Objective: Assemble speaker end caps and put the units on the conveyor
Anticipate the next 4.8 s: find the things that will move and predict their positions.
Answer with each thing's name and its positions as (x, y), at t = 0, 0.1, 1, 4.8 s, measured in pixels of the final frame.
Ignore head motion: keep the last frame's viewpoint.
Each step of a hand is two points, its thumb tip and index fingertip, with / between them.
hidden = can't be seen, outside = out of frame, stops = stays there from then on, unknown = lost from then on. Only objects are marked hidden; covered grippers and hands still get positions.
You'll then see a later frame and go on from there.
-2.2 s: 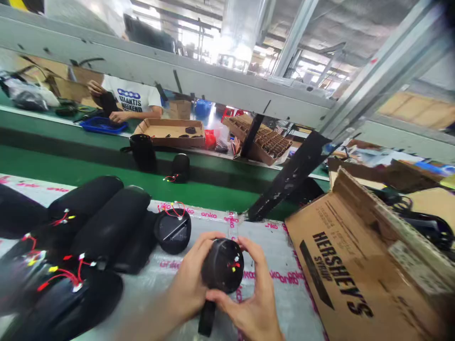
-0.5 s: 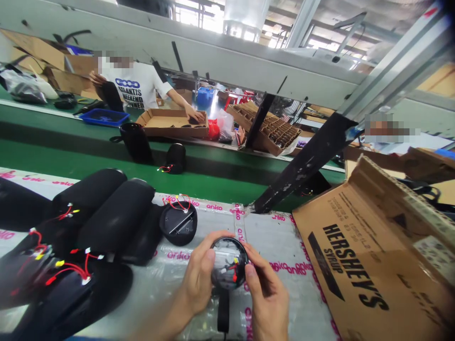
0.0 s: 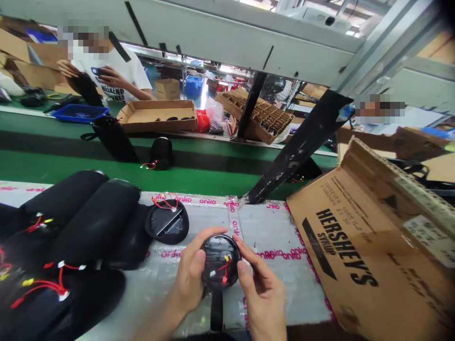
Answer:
black cylindrical speaker with strap cap: (220, 262) (221, 261) (230, 261) (197, 149)
black cylindrical speaker with wires: (161, 152) (161, 152) (161, 152) (126, 133)
left hand: (202, 247)/(222, 232) (200, 245)/(216, 227) (206, 240)/(222, 231) (147, 146)/(142, 142)
right hand: (240, 261)/(236, 244) (240, 259)/(236, 243) (228, 286)/(235, 240) (219, 226)/(213, 228)

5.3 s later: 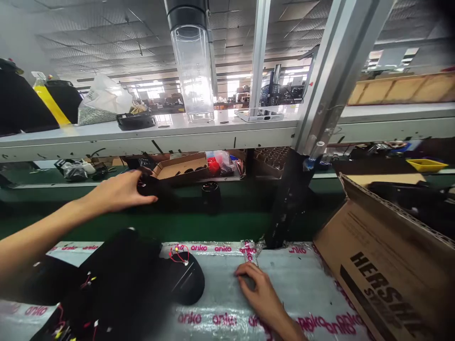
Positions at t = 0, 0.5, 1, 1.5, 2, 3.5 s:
black cylindrical speaker with wires: (171, 245) outside outside (235, 333) (231, 338) outside
right hand: (240, 276)/(234, 278) outside/(224, 317) outside/(246, 309) outside/(252, 300) outside/(246, 303) (236, 308)/(244, 325)

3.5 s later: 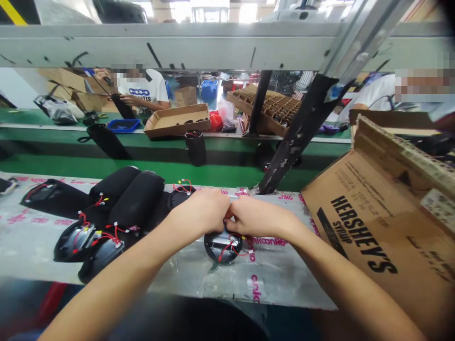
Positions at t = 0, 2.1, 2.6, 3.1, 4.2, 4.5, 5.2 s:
black end cap with strap: hidden hidden hidden (289, 253) (271, 241) (268, 241) (253, 246)
right hand: (230, 223)/(235, 233) outside unknown

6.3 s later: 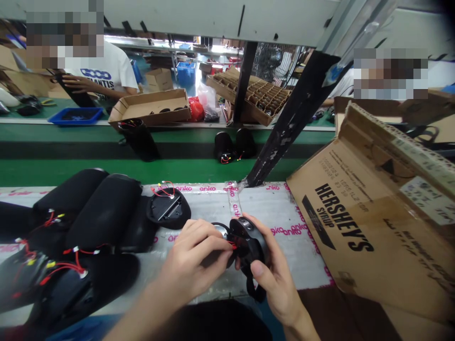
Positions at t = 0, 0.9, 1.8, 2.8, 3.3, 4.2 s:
black cylindrical speaker with wires: (219, 245) (218, 246) (220, 255) (210, 250) (207, 253) (209, 250)
black end cap with strap: (249, 242) (241, 250) (220, 254) (203, 246) (200, 250) (202, 247)
left hand: (228, 246)/(232, 251) (221, 244)/(226, 249) (224, 256)/(224, 234) (198, 234)/(217, 218) (199, 244)/(207, 232) (203, 226)/(228, 226)
right hand: (250, 261)/(246, 219) (242, 281)/(241, 220) (210, 284)/(226, 226) (234, 239)/(233, 225) (238, 249)/(233, 234) (240, 253)/(232, 235)

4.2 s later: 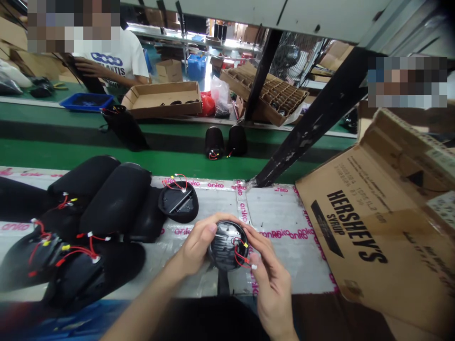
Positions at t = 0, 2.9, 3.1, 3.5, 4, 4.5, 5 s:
black cylindrical speaker with wires: (227, 247) (150, 127) stops
black cylindrical speaker with wires: (215, 142) (219, 158) (237, 218) (220, 249) (229, 252) stops
black end cap with strap: (229, 244) (144, 109) stops
right hand: (251, 252)/(243, 233) (233, 168)/(234, 140) (262, 235)/(238, 197) (244, 263)/(245, 228) (246, 238)/(245, 237) (251, 257)/(250, 269) (239, 231)/(245, 233)

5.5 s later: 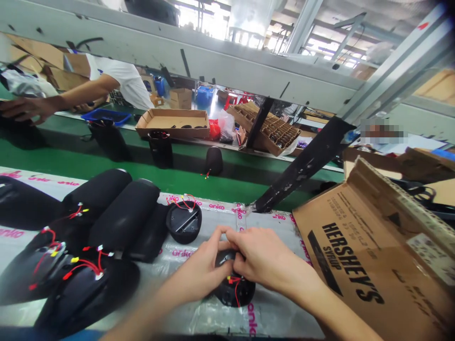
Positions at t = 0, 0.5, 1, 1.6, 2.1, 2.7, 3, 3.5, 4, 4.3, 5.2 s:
black cylindrical speaker with wires: (234, 278) (234, 280) (233, 279) (233, 279) (235, 279) (232, 277) (232, 278) (232, 269) (229, 268) (228, 269) (220, 273)
left hand: (235, 266)/(238, 246) (233, 268)/(240, 240) (230, 267)/(238, 247) (231, 267)/(238, 246) (231, 265)/(240, 249) (227, 276)/(231, 248) (228, 318)/(224, 247) (236, 287)/(227, 240) (231, 286)/(225, 240) (229, 285)/(225, 244) (215, 294)/(226, 291)
right hand: (243, 255)/(233, 252) (240, 252)/(233, 258) (239, 251)/(228, 254) (228, 250)/(226, 258) (254, 271)/(268, 291) (246, 267)/(263, 289) (249, 299)/(242, 253) (237, 288)/(244, 253) (238, 290)/(239, 290) (236, 290)/(238, 292) (233, 296)/(230, 296)

